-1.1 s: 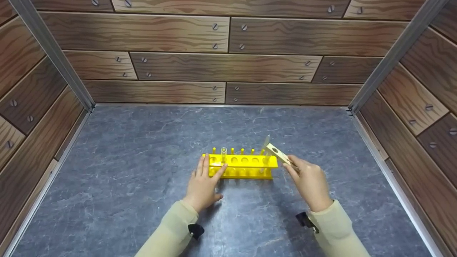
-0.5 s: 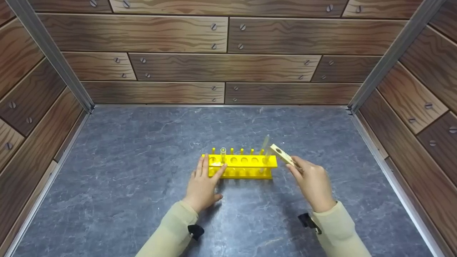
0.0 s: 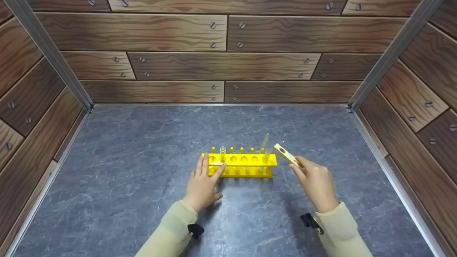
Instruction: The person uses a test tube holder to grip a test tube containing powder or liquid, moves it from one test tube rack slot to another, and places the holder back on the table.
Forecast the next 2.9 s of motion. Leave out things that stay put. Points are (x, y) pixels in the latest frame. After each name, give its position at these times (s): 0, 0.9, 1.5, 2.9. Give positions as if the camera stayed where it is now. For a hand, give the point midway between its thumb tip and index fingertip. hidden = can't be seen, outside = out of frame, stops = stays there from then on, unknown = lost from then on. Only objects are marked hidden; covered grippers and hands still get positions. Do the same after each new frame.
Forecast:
wooden test tube holder: (289, 156) (295, 161) (297, 168) (294, 176)
right hand: (297, 164) (302, 169) (304, 173) (301, 185)

